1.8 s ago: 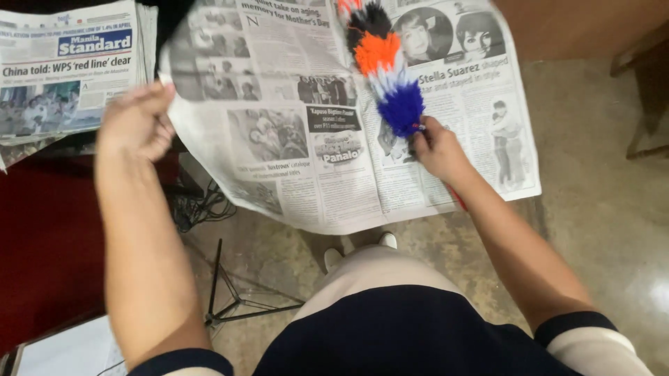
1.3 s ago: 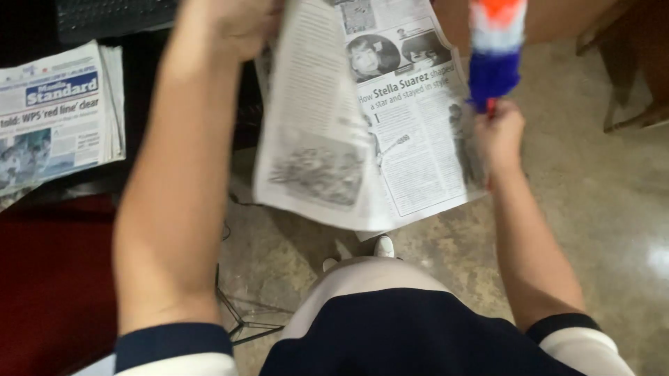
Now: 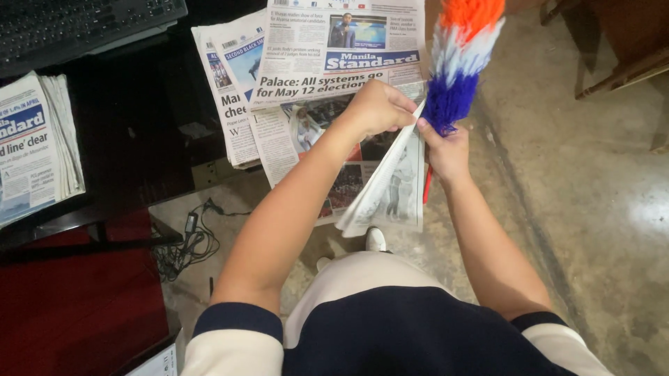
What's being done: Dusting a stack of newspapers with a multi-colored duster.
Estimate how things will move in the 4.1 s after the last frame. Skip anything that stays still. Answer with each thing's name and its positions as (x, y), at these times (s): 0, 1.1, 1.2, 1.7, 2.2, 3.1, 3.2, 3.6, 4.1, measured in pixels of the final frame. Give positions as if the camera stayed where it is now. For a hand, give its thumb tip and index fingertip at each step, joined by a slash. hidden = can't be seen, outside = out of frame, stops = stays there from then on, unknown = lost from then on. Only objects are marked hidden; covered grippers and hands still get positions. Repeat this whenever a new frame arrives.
multi-colored duster: (460, 57) (466, 58) (468, 57) (470, 45) (466, 30) (459, 27) (462, 27) (459, 26) (452, 29)
Manila Standard newspaper with 'Palace' headline: (345, 104) (347, 106) (347, 107) (359, 114) (349, 111) (337, 108) (339, 107) (334, 103) (331, 101)
left hand: (411, 123)/(412, 109) (420, 119)/(422, 107) (418, 116)/(421, 104) (388, 74)/(406, 61) (334, 59)/(337, 26) (397, 106)/(399, 87) (400, 108)/(402, 89) (410, 116)/(408, 97) (414, 111)/(404, 100)
right hand: (420, 116)/(427, 133) (423, 117)/(427, 120) (425, 115)/(428, 119) (430, 112)/(432, 112) (425, 106)/(432, 111) (420, 98)/(421, 99) (424, 96)/(423, 99) (427, 100)/(429, 111) (427, 101)/(424, 101)

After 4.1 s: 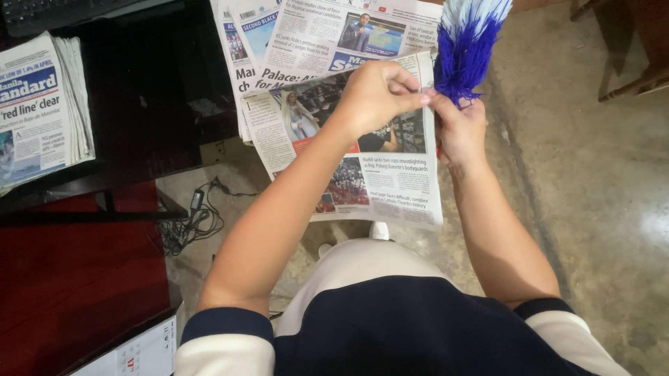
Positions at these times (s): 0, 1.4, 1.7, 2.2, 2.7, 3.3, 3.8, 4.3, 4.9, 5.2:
multi-colored duster: (470, 23) (456, 20) (456, 16) (482, 8) outside outside (324, 13) (328, 18) (263, 149) (442, 36)
Manila Standard newspaper with 'Palace' headline: (340, 86) (336, 86) (333, 86) (324, 99) (276, 82) (285, 85) (284, 79) (293, 80) (298, 81) (301, 71)
left hand: (422, 104)/(414, 92) (413, 96)/(402, 91) (388, 85)/(389, 85) outside/(246, 4) (44, 94)/(33, 91) (112, 130)/(110, 132) (123, 126)/(131, 129) (140, 134)/(138, 133) (138, 136)/(136, 132) (144, 136)/(143, 132)
right hand: (436, 96)/(433, 96) (426, 96)/(427, 98) (423, 88)/(423, 101) (452, 72)/(447, 76) (474, 31)/(473, 28) (463, 51)/(464, 48) (398, 77)/(399, 66) (373, 94)/(369, 82) (353, 169)/(341, 163) (453, 114)/(450, 91)

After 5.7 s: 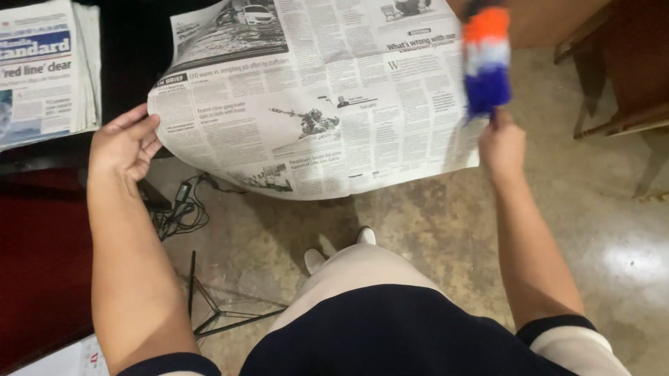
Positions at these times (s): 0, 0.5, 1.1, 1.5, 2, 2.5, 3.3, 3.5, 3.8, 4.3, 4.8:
multi-colored duster: (487, 57) (509, 51) (498, 51) (502, 23) (526, 22) (460, 94) (426, 89) (438, 82) (442, 79) (324, 127) (263, 107)
Manila Standard newspaper with 'Palace' headline: (326, 73) (320, 64) (322, 68) (318, 72) (318, 73) (327, 71) (324, 82) (312, 82) (314, 84) (303, 78) (302, 81)
left hand: (152, 118)/(149, 109) (133, 88)/(124, 82) (179, 96)/(157, 91) (422, 162)/(413, 143) (454, 131)/(466, 99) (441, 80)/(447, 44) (140, 150)/(152, 128) (114, 212)/(122, 193) (147, 229)/(158, 221) (180, 220)/(186, 227) (171, 224)/(173, 228)
right hand: (488, 125)/(488, 114) (486, 114)/(490, 113) (473, 127)/(490, 124) (473, 112)/(490, 101) (501, 86)/(493, 94) (439, 149)/(430, 157) (447, 150)/(449, 160) (457, 141)/(458, 151) (464, 140)/(465, 150) (392, 148)/(398, 150) (339, 94)/(339, 90)

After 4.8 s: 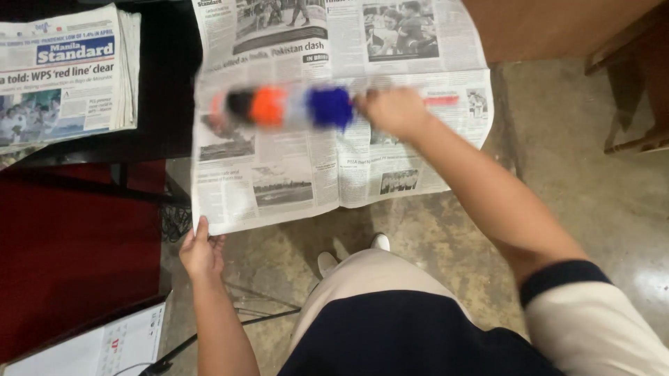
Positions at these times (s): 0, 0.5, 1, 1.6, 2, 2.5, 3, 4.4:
multi-colored duster: (296, 108) (340, 147) (546, 100) (516, 120) (526, 127) (563, 106) (585, 116) (441, 83)
Manila Standard newspaper with 'Palace' headline: (332, 84) (331, 80) (334, 79) (335, 78) (337, 78) (345, 79) (361, 87) (340, 89)
left hand: (200, 216)/(200, 220) (199, 216)/(200, 220) (208, 206)/(196, 205) (215, 214)/(199, 211) (227, 192)/(202, 189) (468, 226)/(479, 184) (482, 137)/(480, 134) (253, 218)/(265, 212)
right hand: (371, 97)/(371, 94) (408, 181)/(410, 176) (506, 149)/(504, 156) (466, 162)/(477, 164) (486, 182)/(498, 184) (511, 173)/(518, 179) (548, 177)/(519, 181) (462, 137)/(463, 149)

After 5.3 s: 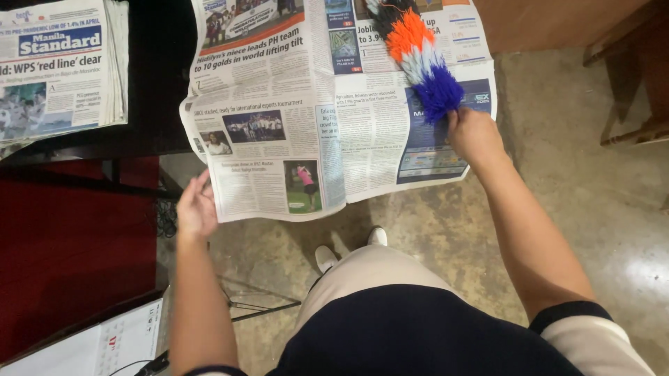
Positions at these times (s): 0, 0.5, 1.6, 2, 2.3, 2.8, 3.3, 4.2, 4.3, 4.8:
multi-colored duster: (423, 65) (423, 65) (288, 94) (526, 22) (507, 95) (529, 100) (524, 91) (505, 93) stops
left hand: (191, 176)/(208, 169) (186, 94)/(188, 105) (177, 109)/(177, 117) (176, 111)/(162, 109) (250, 108)/(231, 104) (449, 201)/(445, 193) (462, 207)/(466, 183) (472, 193)/(446, 183) (471, 195)/(446, 185) (464, 182)/(444, 186)
right hand: (454, 114)/(458, 126) (453, 115)/(456, 126) (362, 118)/(367, 121) (508, 80)/(510, 89) (483, 151)/(491, 153) (485, 169)/(498, 160) (475, 161)/(489, 154) (453, 159)/(463, 159) stops

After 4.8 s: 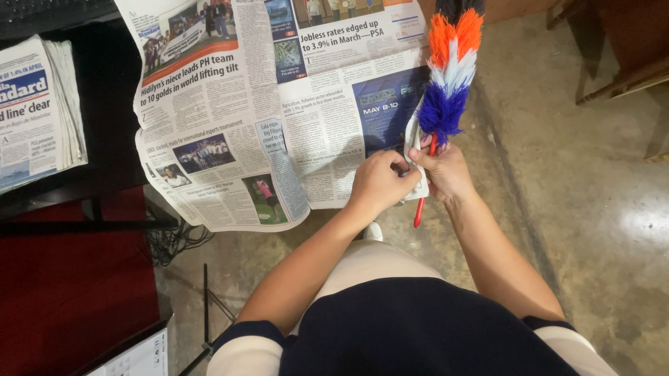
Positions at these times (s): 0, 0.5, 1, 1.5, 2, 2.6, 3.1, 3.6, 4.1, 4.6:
multi-colored duster: (450, 76) (457, 75) (452, 74) (454, 74) (463, 78) (461, 76) (457, 73) (458, 73) (476, 61) (483, 65)
Manila Standard newspaper with 'Palace' headline: (278, 87) (280, 88) (277, 89) (277, 88) (278, 88) (277, 89) (276, 87) (275, 90) (289, 99) (296, 97)
left hand: (422, 172)/(405, 177) (396, 178)/(401, 169) (404, 184)/(402, 169) (404, 183)/(402, 169) (405, 175)/(406, 169) (401, 173)/(400, 172) (403, 177)/(402, 173) (391, 155)/(391, 155) (259, 105)/(265, 94) (128, 211)/(134, 199)
right hand: (407, 151)/(421, 147) (411, 151)/(426, 147) (407, 156)/(424, 149) (409, 154)/(427, 149) (417, 153)/(434, 150) (431, 141)/(438, 149) (425, 139)/(436, 144) (429, 144)/(438, 142) (439, 127)/(445, 133) (445, 127)/(451, 131)

